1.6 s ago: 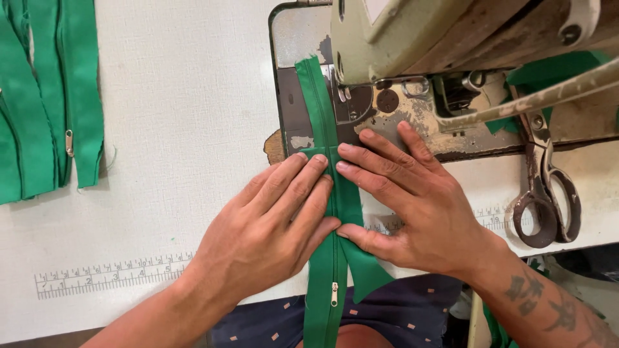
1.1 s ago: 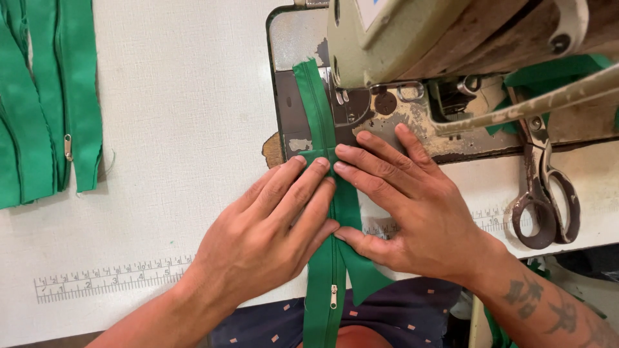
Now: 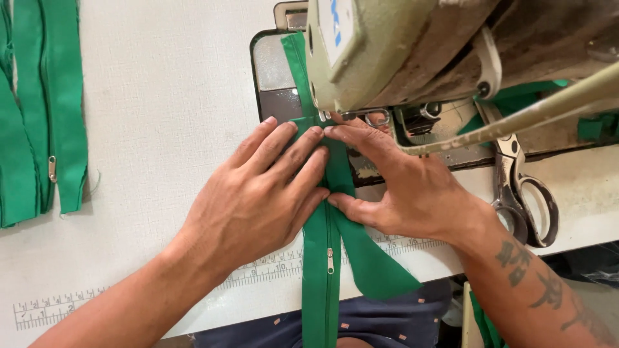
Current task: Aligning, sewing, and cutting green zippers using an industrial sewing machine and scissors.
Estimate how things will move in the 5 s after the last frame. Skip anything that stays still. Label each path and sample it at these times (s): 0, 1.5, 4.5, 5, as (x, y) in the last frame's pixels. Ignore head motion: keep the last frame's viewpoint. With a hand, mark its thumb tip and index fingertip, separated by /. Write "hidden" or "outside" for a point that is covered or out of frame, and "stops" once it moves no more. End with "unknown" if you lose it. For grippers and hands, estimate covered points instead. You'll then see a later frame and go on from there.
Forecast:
green zipper with fabric strips: (327, 193) (322, 205) stops
left hand: (331, 190)/(323, 150) (322, 195)/(319, 167) (324, 200)/(323, 155) (321, 200)/(323, 155)
right hand: (336, 201)/(333, 128) (417, 68)/(356, 103) (618, 161)/outside (396, 108)/(394, 95)

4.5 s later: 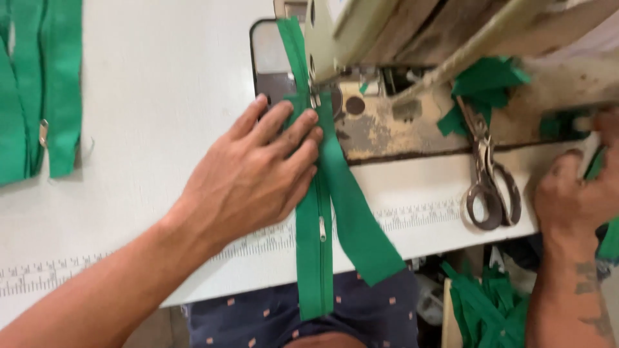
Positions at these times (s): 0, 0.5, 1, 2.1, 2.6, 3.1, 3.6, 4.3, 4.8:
green zipper with fabric strips: (317, 179) (317, 181) (313, 181) (318, 190) (316, 184) (317, 187) (312, 170) (305, 118) (307, 121)
left hand: (316, 176)/(317, 134) (314, 175)/(317, 134) (311, 176)/(314, 134) (328, 258)/(319, 230) (329, 260)/(325, 219) (333, 259)/(326, 219) (323, 249)/(319, 203) (315, 193)/(312, 141) (314, 204)/(322, 160)
right hand: (573, 154)/(604, 117) (383, 98)/(382, 87) (421, 85)/(408, 59) (332, 312)/(347, 286) (332, 306)/(357, 277) (332, 238)/(324, 185) (323, 235)/(316, 184) (322, 181)/(311, 132) (322, 212)/(321, 175)

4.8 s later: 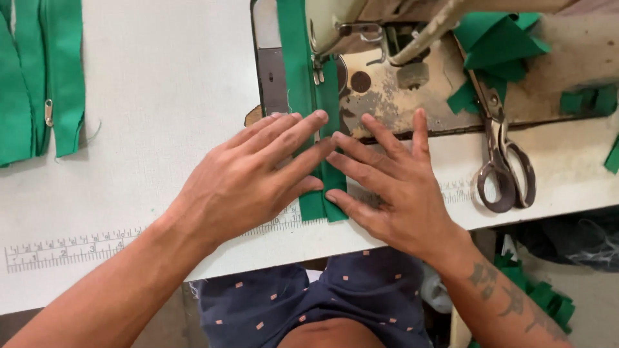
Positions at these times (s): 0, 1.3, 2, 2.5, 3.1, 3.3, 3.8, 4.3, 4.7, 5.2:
green zipper with fabric strips: (313, 97) (320, 105) (316, 100) (316, 96) (305, 72) (299, 55) (297, 43) (304, 55) (302, 55) (295, 37)
left hand: (320, 184)/(328, 137) (327, 189)/(332, 166) (325, 195)/(322, 154) (318, 176)/(317, 140) (312, 175)/(311, 129) (309, 157)/(308, 114) (300, 142)/(314, 108) (294, 159)/(312, 132) (297, 169)/(314, 143) (305, 152)/(323, 123)
right hand: (329, 192)/(328, 153) (339, 225)/(358, 217) (328, 204)/(323, 149) (327, 205)/(321, 152) (329, 190)/(316, 150) (329, 171)/(315, 134) (328, 152)/(316, 119) (328, 181)/(321, 145) (325, 193)/(319, 154) (327, 175)/(322, 134)

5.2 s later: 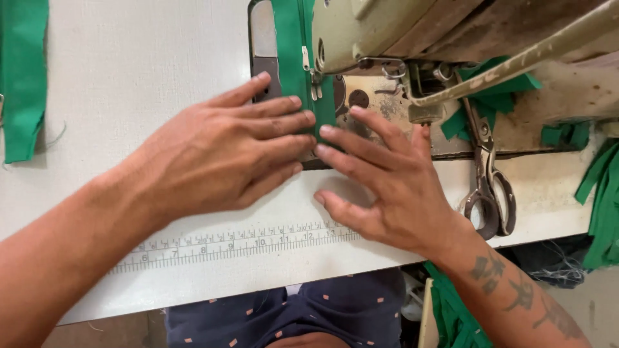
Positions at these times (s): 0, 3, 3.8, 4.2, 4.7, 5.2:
green zipper with fabric strips: (297, 48) (214, 196) (216, 220) (216, 218) (217, 223) (203, 281)
large metal scissors: (486, 159) (486, 159) (405, 215) (365, 243) (407, 214) (458, 161)
left hand: (299, 173)/(319, 141) (187, 237)/(226, 207) (221, 268)/(233, 222) (218, 267)/(233, 220) (211, 270)/(224, 224) (197, 180)/(155, 176)
right hand: (318, 194)/(317, 153) (446, 208)/(470, 164) unknown

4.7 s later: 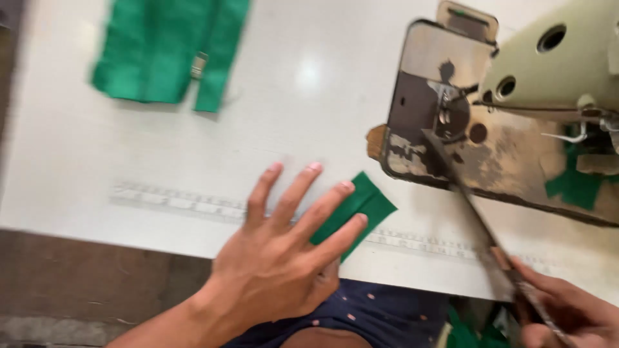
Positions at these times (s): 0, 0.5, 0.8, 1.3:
green zipper with fabric strips: (350, 217) (336, 266) outside outside
large metal scissors: (498, 256) (535, 211) (533, 202) hidden
left hand: (333, 258)/(359, 220) (372, 177)/(338, 164) unknown
right hand: (523, 331)/(510, 263) (521, 259)/(548, 208) (514, 253)/(543, 208) unknown

